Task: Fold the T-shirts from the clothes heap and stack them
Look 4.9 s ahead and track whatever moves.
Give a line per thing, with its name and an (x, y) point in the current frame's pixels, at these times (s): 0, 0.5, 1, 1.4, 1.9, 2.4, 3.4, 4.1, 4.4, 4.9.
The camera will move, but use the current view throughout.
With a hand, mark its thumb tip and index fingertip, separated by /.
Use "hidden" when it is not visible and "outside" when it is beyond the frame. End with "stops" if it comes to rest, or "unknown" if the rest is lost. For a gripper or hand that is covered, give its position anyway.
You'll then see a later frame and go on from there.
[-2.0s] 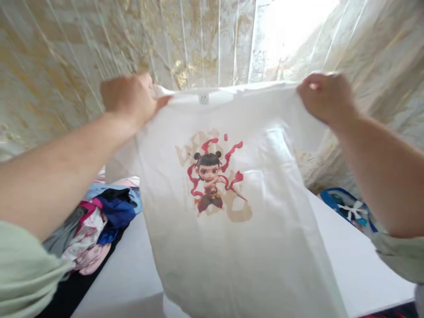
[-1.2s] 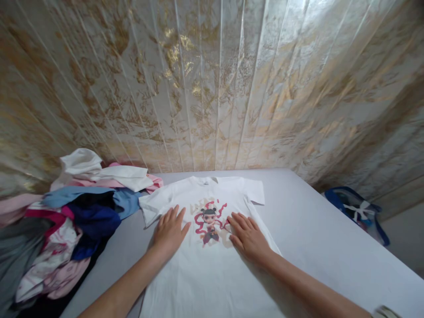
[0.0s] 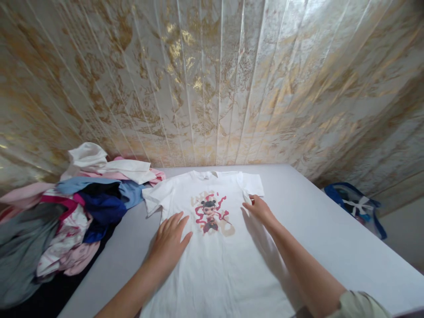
white T-shirt with cartoon print: (213, 243) (252, 219) (215, 238) (218, 236) (226, 229) (217, 242) (212, 246) (207, 235) stops
right hand: (244, 203)/(247, 199) (241, 142)/(241, 132) (197, 207)/(194, 206) (230, 206)/(224, 201) (233, 195)/(233, 186) (221, 216)/(216, 204) (235, 217)/(234, 203) (205, 209)/(203, 197) unknown

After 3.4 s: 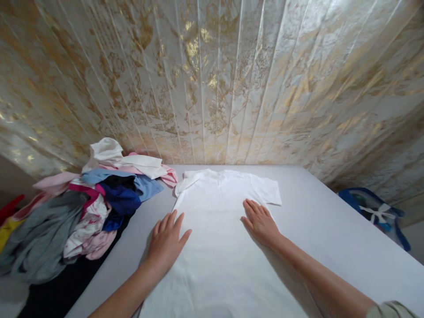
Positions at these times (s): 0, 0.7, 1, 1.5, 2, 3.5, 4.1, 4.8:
white T-shirt with cartoon print: (222, 243) (216, 232) (216, 232) (216, 233) (216, 232) (226, 231) (220, 230) (223, 233)
left hand: (187, 229)/(183, 215) (172, 184)/(170, 181) (182, 187)/(176, 182) (172, 174)/(170, 172) (186, 174)/(188, 168) (204, 188)/(199, 179) (205, 189)/(200, 180) (235, 212)/(233, 200)
right hand: (245, 217)/(244, 202) (215, 206)/(213, 194) unknown

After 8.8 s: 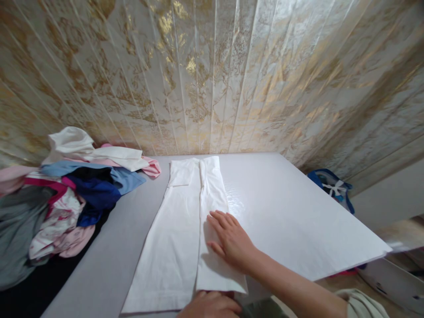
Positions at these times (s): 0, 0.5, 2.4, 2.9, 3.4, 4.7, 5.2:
white T-shirt with cartoon print: (191, 231) (194, 227) (205, 219) (205, 214) (205, 211) (207, 226) (207, 220)
right hand: (210, 242)/(207, 219) (203, 233)/(198, 221) (208, 168)/(208, 166) (206, 160)/(203, 155) (203, 160)/(204, 160) (221, 203)/(218, 202) (224, 288)/(212, 274)

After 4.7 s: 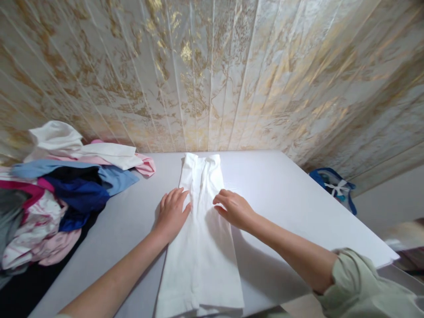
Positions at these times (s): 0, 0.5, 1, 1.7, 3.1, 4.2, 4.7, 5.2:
left hand: (188, 202)/(189, 193) (186, 255)/(192, 246) (184, 255)/(191, 244) (196, 256)/(195, 249) (192, 231)/(192, 237) (200, 238)/(200, 218) (198, 238)/(202, 218) (201, 238)/(198, 217)
right hand: (217, 205)/(214, 204) (218, 300)/(206, 285) (246, 285)/(234, 283) (234, 295)/(223, 271) (199, 180)/(199, 181) (181, 169)/(188, 159) (187, 183)/(188, 172) (197, 212)/(192, 197)

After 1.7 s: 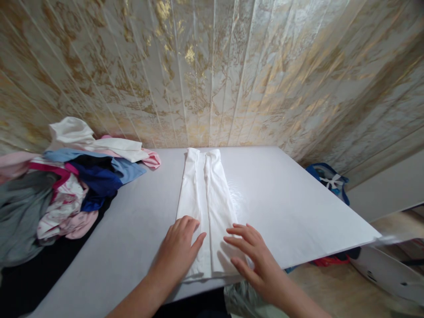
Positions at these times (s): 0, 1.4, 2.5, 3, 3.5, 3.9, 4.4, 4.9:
left hand: (201, 232)/(200, 228) (197, 212)/(197, 216) (204, 220)/(203, 203) (202, 220)/(206, 203) (204, 221)/(202, 203) (183, 235)/(195, 221) (198, 282)/(203, 271) (207, 274)/(206, 273)
right hand: (234, 258)/(224, 241) (202, 172)/(202, 173) (184, 163)/(191, 154) (191, 174)/(192, 165) (201, 199)/(196, 186) (225, 246)/(210, 231) (231, 278)/(221, 268) (229, 283)/(218, 276)

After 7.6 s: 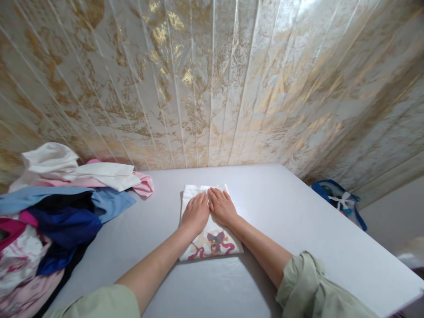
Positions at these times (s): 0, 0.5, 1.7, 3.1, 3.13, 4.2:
left hand: (207, 204)/(209, 194) (217, 280)/(224, 249) (184, 260)/(189, 247) (187, 275)/(190, 274) (190, 272)/(192, 270) (184, 194)/(183, 194)
right hand: (210, 200)/(207, 190) (209, 202)/(207, 189) (242, 244)/(235, 235) (255, 249)/(243, 249) (254, 246)/(241, 245) (219, 188)/(221, 186)

